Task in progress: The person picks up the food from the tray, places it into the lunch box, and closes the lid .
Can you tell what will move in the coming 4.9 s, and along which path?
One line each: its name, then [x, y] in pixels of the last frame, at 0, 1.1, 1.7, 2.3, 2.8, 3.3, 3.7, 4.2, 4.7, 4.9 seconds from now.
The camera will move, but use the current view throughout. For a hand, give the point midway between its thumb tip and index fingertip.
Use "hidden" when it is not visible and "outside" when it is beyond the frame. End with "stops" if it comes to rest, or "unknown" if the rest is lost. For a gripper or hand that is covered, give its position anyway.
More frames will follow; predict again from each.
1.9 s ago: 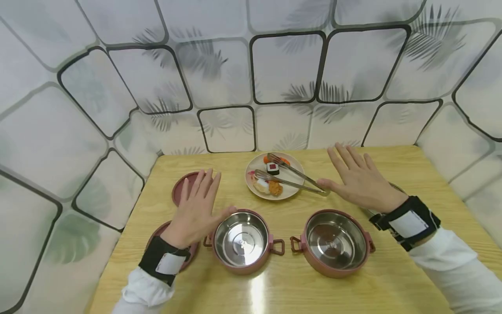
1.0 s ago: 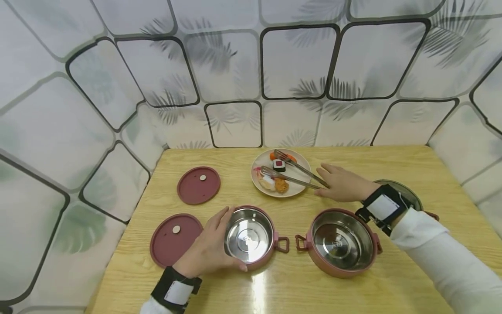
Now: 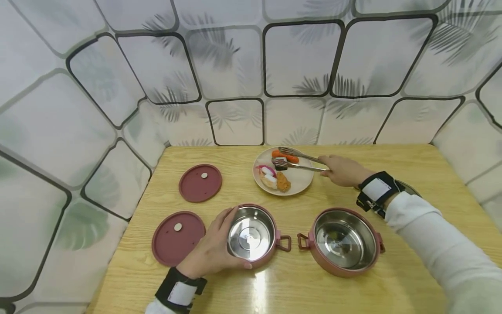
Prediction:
metal tongs: [302, 161] [301, 165] [303, 163] [280, 218] [272, 223] [272, 221] [294, 167] [309, 162] stops
sushi roll with red center: [280, 163] [281, 162] [278, 158] [248, 223] [244, 230] stops
right hand: [318, 167] [319, 170] [322, 171] [302, 213] [290, 221] [292, 217] [311, 174] [326, 169] [328, 173] [329, 173]

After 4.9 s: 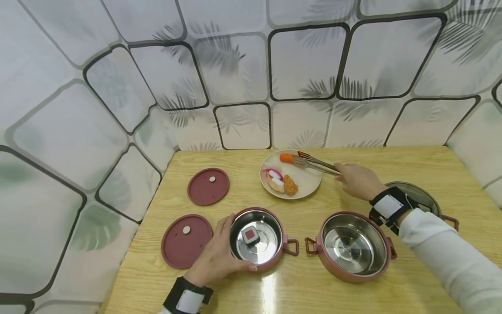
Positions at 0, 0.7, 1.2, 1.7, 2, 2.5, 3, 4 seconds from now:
metal tongs: [318, 165] [315, 163] [298, 189] [292, 225] [286, 232] [283, 231] [288, 219] [314, 186]
orange sausage: [293, 159] [280, 154] [253, 184] [246, 231] [248, 244] [251, 242] [251, 248] [251, 248]
right hand: [336, 176] [331, 170] [318, 193] [313, 223] [309, 231] [308, 227] [310, 216] [333, 191]

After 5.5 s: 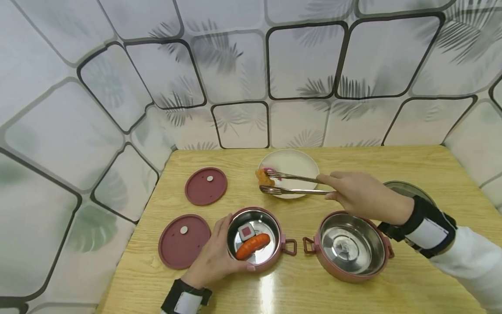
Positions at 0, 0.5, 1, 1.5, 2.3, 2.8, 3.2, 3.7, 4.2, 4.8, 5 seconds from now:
metal tongs: [298, 185] [287, 220] [284, 230] [284, 227] [282, 226] [288, 228] [283, 227] [286, 236] [293, 212] [316, 180] [315, 177]
fried chicken piece: [265, 179] [251, 231] [257, 243] [257, 242] [258, 238] [260, 244] [264, 248] [260, 256] stops
left hand: [244, 237] [243, 237] [243, 237] [243, 237] [243, 238] [243, 238] [243, 238] [243, 238] [243, 237] [270, 237] [305, 250]
right hand: [320, 189] [309, 210] [308, 209] [304, 213] [306, 218] [309, 216] [305, 215] [307, 223] [317, 206] [338, 184] [335, 182]

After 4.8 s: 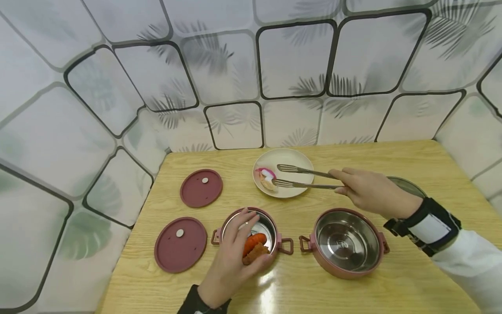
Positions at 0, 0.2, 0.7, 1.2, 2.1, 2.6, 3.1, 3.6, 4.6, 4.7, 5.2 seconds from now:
metal tongs: [310, 178] [309, 175] [300, 176] [292, 177] [296, 185] [303, 179] [329, 181] [370, 200] [391, 236] stops
shrimp sushi with red tail: [267, 183] [267, 183] [267, 183] [267, 183] [269, 183] [273, 176] [286, 174] [309, 189] [340, 233] stops
left hand: [265, 237] [300, 249] [332, 251] [332, 242] [329, 240] unknown
right hand: [331, 182] [329, 180] [319, 181] [308, 183] [311, 189] [322, 184] [351, 184] [395, 206] [419, 239] [417, 239] [415, 232]

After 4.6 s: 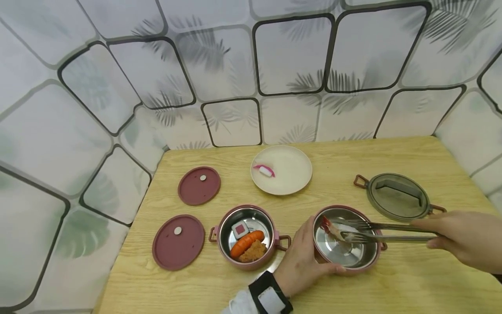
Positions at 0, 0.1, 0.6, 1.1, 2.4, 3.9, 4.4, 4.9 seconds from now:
metal tongs: [388, 233] [389, 232] [386, 230] [352, 192] [290, 175] [375, 204] [396, 242] [391, 249]
pink and white sushi: [265, 171] [265, 171] [265, 171] [265, 171] [267, 171] [317, 194] [337, 235] [338, 244]
right hand: [416, 236] [414, 236] [413, 229] [375, 197] [308, 185] [401, 211] [426, 245] [416, 254]

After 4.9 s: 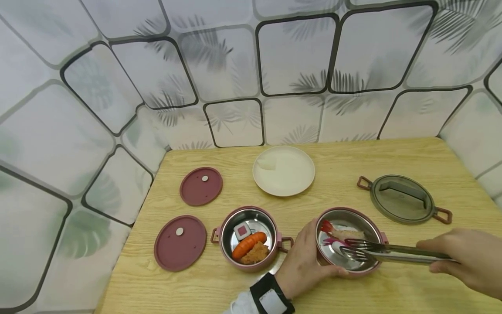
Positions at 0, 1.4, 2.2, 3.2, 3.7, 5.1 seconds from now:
metal tongs: [396, 253] [357, 196] [299, 159] [288, 165] [303, 155] [378, 213]
white dumpling: [267, 164] [267, 164] [267, 164] [267, 164] [277, 152] [326, 208]
right hand: [422, 258] [386, 205] [318, 166] [305, 170] [320, 163] [408, 214]

